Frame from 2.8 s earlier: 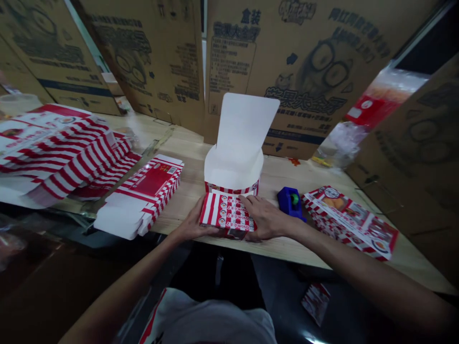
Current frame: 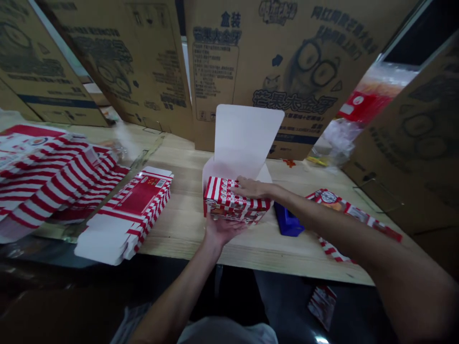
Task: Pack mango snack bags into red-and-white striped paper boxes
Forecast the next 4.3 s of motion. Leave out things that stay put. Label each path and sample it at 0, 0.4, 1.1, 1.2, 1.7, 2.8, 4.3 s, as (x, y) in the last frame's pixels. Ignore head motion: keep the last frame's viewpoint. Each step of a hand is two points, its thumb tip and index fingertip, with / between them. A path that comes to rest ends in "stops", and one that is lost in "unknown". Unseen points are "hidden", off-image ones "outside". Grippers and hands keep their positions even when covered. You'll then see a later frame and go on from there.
red-and-white striped paper box with lid: (238, 196) (230, 190) (238, 182) stops
bundle of striped mango snack bags: (344, 218) (344, 218) (342, 225) (344, 225) (365, 235) (234, 237) (230, 235)
left hand: (214, 205)/(235, 210) (215, 211)/(232, 216) (341, 200)/(323, 196) (343, 202)/(325, 201) (371, 204)/(357, 212) unknown
right hand: (230, 192)/(235, 186) (225, 195)/(233, 181) (412, 252)/(365, 248) (409, 252)/(357, 245) (427, 251)/(386, 248) (256, 276)/(259, 227) (249, 268)/(229, 217)

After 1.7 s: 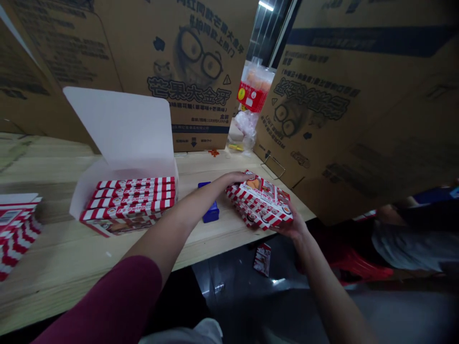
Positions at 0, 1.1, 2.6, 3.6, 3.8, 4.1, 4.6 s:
bundle of striped mango snack bags: (260, 201) (143, 249) (132, 250) (132, 250) (128, 254) (122, 262) (69, 187)
right hand: (287, 200)/(271, 205) (163, 282)/(168, 227) (151, 279)/(117, 232) (149, 272)/(120, 230) (143, 272)/(111, 233) (138, 277)/(107, 237) (93, 228)/(49, 140)

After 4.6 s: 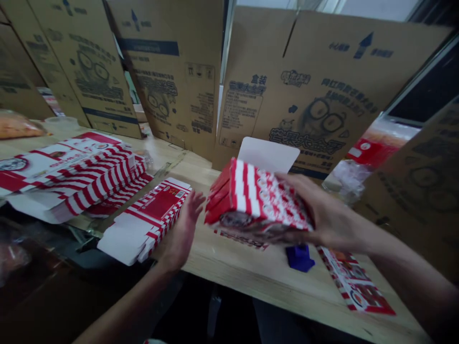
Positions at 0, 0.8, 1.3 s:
bundle of striped mango snack bags: (257, 199) (257, 179) (261, 185)
left hand: (196, 224)/(190, 195) (267, 228)/(253, 206) (269, 234)/(252, 208)
right hand: (280, 234)/(274, 174) (264, 181)/(251, 165) (268, 186)/(254, 169)

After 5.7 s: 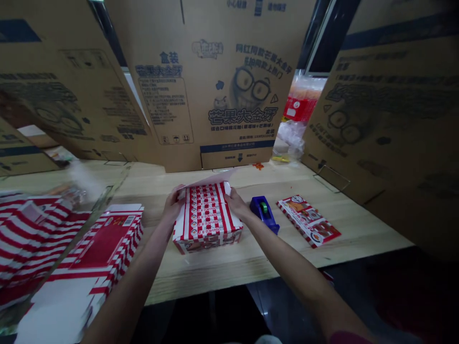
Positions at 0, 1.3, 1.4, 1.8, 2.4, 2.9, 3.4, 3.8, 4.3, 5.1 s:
left hand: (188, 195)/(186, 189) (201, 224)/(200, 211) (204, 236)/(199, 211) (203, 245)/(199, 217) (194, 239)/(197, 223) (199, 235)/(198, 219) (192, 243)/(201, 226) (190, 247)/(198, 227) (194, 248)/(198, 227) (239, 235)/(240, 226)
right hand: (224, 192)/(224, 187) (226, 220)/(217, 204) (228, 234)/(219, 207) (229, 243)/(221, 212) (229, 235)/(219, 216) (230, 222)/(218, 213) (230, 231)/(218, 219) (228, 234)/(214, 224) (228, 242)/(216, 227) (233, 241)/(242, 213)

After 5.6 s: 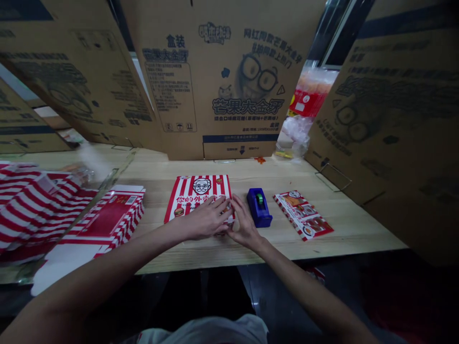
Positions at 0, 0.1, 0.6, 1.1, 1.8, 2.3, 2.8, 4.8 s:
red-and-white striped paper box with lid: (199, 203) (201, 201) (202, 202) (202, 202) (202, 199) (202, 198) (201, 200) (198, 212)
left hand: (226, 226)/(231, 211) (217, 228)/(220, 209) (198, 225)/(205, 216) (198, 221)/(200, 219) (198, 216)/(199, 216) (199, 213)/(200, 214) (200, 214)/(200, 214) (177, 215)/(180, 210)
right hand: (227, 224)/(231, 200) (229, 222)/(228, 204) (229, 222)/(222, 212) (224, 220)/(218, 211) (268, 206)/(265, 207) unknown

